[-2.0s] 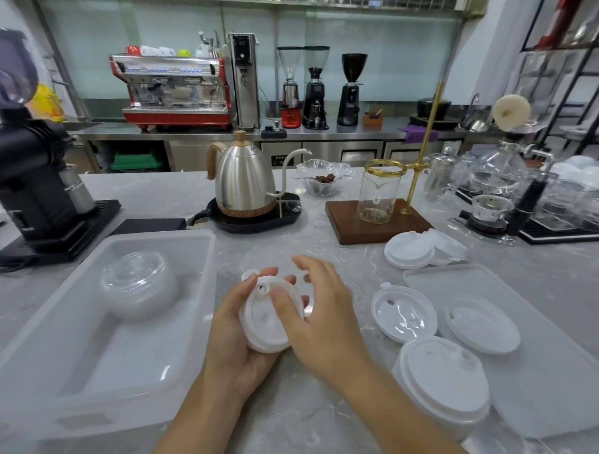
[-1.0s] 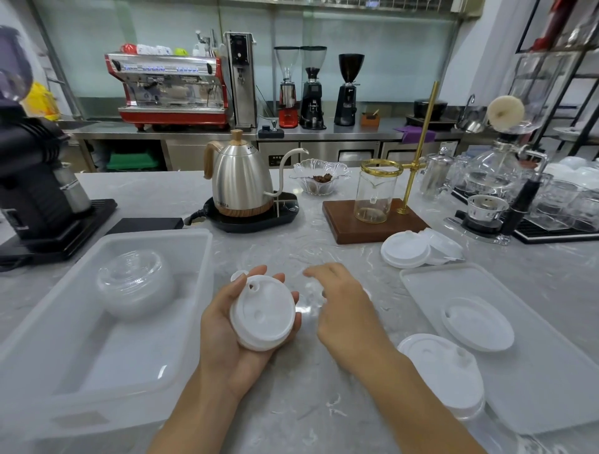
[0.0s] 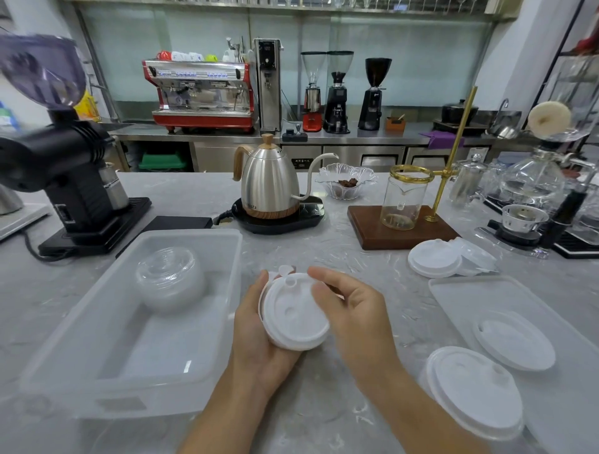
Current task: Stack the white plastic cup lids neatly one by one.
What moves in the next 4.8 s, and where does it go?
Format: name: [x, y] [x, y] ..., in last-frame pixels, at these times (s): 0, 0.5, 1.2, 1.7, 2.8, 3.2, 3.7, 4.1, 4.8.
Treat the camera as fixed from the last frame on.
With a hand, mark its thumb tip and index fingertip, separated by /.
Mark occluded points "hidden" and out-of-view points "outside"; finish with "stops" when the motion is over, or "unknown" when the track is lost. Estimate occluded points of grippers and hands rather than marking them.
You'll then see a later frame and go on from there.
stack of white cup lids: [288, 318] [288, 317] [285, 315] [292, 317] [292, 314] [298, 320] [315, 324] stops
white plastic cup lid: [299, 308] [297, 307] [299, 307] [305, 305] [300, 312] [310, 322] [325, 324] [326, 325] [323, 320]
white plastic cup lid: [514, 341] [514, 341] [514, 341] [514, 341] [514, 341] [514, 341] [514, 341] [506, 336] [516, 258]
left hand: [274, 271]/[296, 272] [269, 270]/[303, 270] [274, 271]/[315, 277] [286, 273]/[311, 270] [282, 271]/[316, 277] [288, 272]/[318, 277] [297, 278]/[326, 281] [297, 278]/[325, 279] [299, 277]/[323, 275]
right hand: [312, 286]/[306, 274] [298, 294]/[302, 273] [267, 323]/[297, 271] [271, 318]/[300, 270] [273, 307]/[296, 273] [304, 291]/[324, 249] [507, 303]/[509, 272] [481, 344]/[481, 304] [485, 257]/[499, 247]

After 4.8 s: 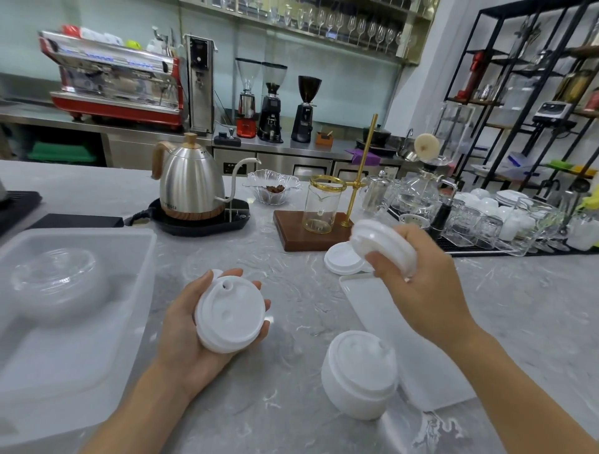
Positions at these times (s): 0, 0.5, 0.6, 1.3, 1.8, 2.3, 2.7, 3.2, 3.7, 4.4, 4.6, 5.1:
stack of white cup lids: [228, 316] [226, 311] [225, 314] [223, 314] [218, 314] [222, 317] [222, 319] [232, 315] [233, 314] [229, 309] [216, 315] [210, 311]
white plastic cup lid: [383, 248] [248, 246] [243, 259] [221, 299] [220, 300] [225, 306] [225, 310] [233, 306] [235, 304] [228, 298] hidden hidden
white plastic cup lid: [343, 258] [343, 258] [343, 258] [343, 258] [343, 258] [343, 258] [343, 258] [343, 258] [343, 258] [277, 244] [229, 284] [223, 297]
left hand: [214, 273]/[239, 272] [211, 267]/[240, 271] [212, 267]/[241, 271] [204, 268]/[235, 266] [218, 273]/[238, 261] [232, 276]/[247, 277] [228, 279]/[252, 284] [224, 279]/[251, 279] [229, 276]/[252, 279] [225, 267]/[247, 277] [213, 269]/[244, 271] [206, 261]/[242, 270]
right hand: [368, 249]/[377, 241] [232, 248]/[257, 237] [241, 253]/[261, 251] [227, 280]/[238, 272] [234, 277]/[225, 269] [239, 279]/[223, 275] [240, 285]/[248, 261] [299, 240]/[293, 229] [329, 254]/[347, 230] [271, 269]/[280, 212] [233, 317]/[226, 237] [210, 320]/[212, 262]

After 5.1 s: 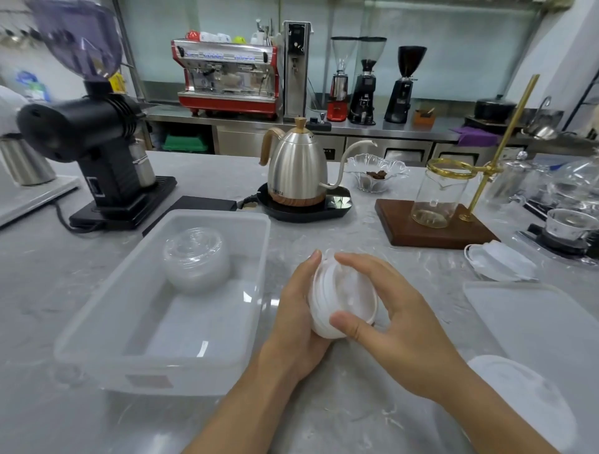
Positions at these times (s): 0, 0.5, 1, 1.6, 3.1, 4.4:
stack of white cup lids: [328, 306] [339, 307] [339, 302] [343, 302] [344, 306] [346, 311]
white plastic cup lid: [509, 258] [509, 258] [509, 258] [511, 258] [354, 295] [356, 303]
left hand: [326, 254]/[361, 266] [358, 288]/[361, 260] [346, 291]/[356, 262] [348, 286]/[358, 264] [327, 246]/[371, 258] [339, 257]/[382, 270]
right hand: [332, 318]/[337, 257] [329, 335]/[364, 259] [361, 296]/[378, 240] [503, 255]/[528, 241] [372, 329]/[332, 243] [374, 339]/[341, 231]

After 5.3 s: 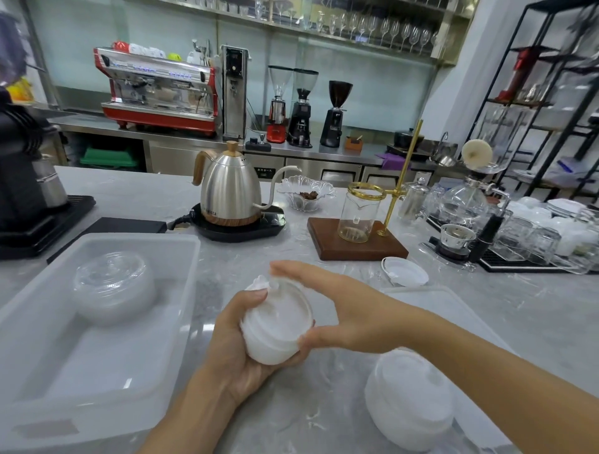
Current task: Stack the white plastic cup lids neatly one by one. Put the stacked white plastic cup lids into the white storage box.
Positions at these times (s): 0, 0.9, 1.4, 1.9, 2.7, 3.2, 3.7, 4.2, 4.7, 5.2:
stack of white cup lids: [275, 326] [275, 318] [277, 318] [278, 316] [261, 311] [275, 304] [274, 319] [238, 272] [72, 290] [107, 348]
white plastic cup lid: [405, 271] [400, 261] [347, 264] [286, 297] [267, 305] [278, 300] [275, 317] [243, 269] [74, 279] [107, 343]
left hand: [275, 304]/[294, 292] [275, 295]/[287, 286] [278, 293]/[294, 286] [250, 267]/[297, 271] [257, 300]/[273, 261] [275, 292]/[282, 270] [284, 307]/[280, 294] [243, 269]/[227, 236] [84, 278]/[64, 288] [109, 319]/[104, 312]
right hand: [296, 336]/[274, 263] [411, 260]/[405, 264] [364, 225]/[343, 233] [288, 249]/[284, 269] [284, 267]/[265, 268] [288, 292]/[289, 281] [286, 304]/[285, 291] [264, 260]/[256, 231] [162, 228]/[161, 219] [156, 285]/[147, 270]

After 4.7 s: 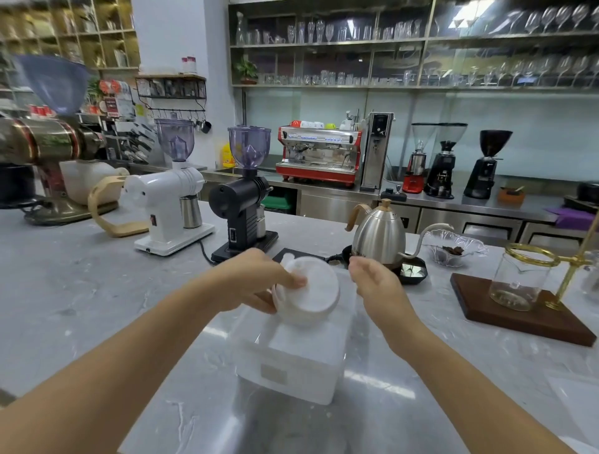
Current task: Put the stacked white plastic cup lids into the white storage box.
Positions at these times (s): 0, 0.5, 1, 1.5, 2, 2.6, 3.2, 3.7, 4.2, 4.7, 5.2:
stack of white cup lids: [305, 291] [305, 336] [313, 335] [318, 337] [323, 332] [324, 330] [321, 336] stops
white plastic cup lid: [310, 285] [306, 332] [315, 326] [321, 324] [326, 318] [326, 317] [322, 323] stops
left hand: [306, 286]/[290, 290] [304, 317]/[297, 313] [322, 304]/[321, 306] [324, 332]/[326, 313] [328, 344]/[330, 317] [327, 340]/[324, 314] [322, 344]/[325, 292] [387, 304]/[377, 275] [538, 443]/[545, 442] outside outside/[524, 443]
right hand: [349, 263]/[345, 257] [335, 302]/[329, 290] [346, 301]/[333, 282] [347, 308]/[334, 289] [346, 310]/[352, 281] [347, 312]/[352, 282] [398, 318]/[389, 307] outside/[594, 369] outside outside outside

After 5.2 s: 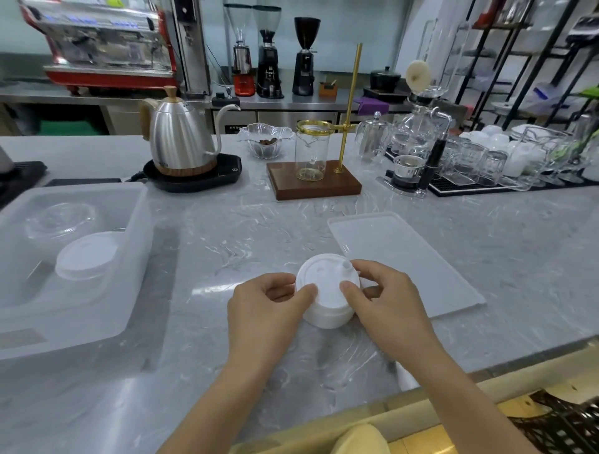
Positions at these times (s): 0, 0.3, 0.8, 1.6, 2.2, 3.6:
stack of white cup lids: [328, 290] [315, 271] [242, 233] outside [29, 272] [51, 286]
left hand: [314, 287]/[299, 278] [304, 272]/[280, 264] [231, 257]/[213, 224] outside [22, 249]/[9, 235] [63, 300]/[59, 266]
right hand: [343, 283]/[343, 264] [333, 268]/[340, 243] [266, 229]/[271, 207] outside [83, 253]/[66, 247] [84, 254]/[83, 263]

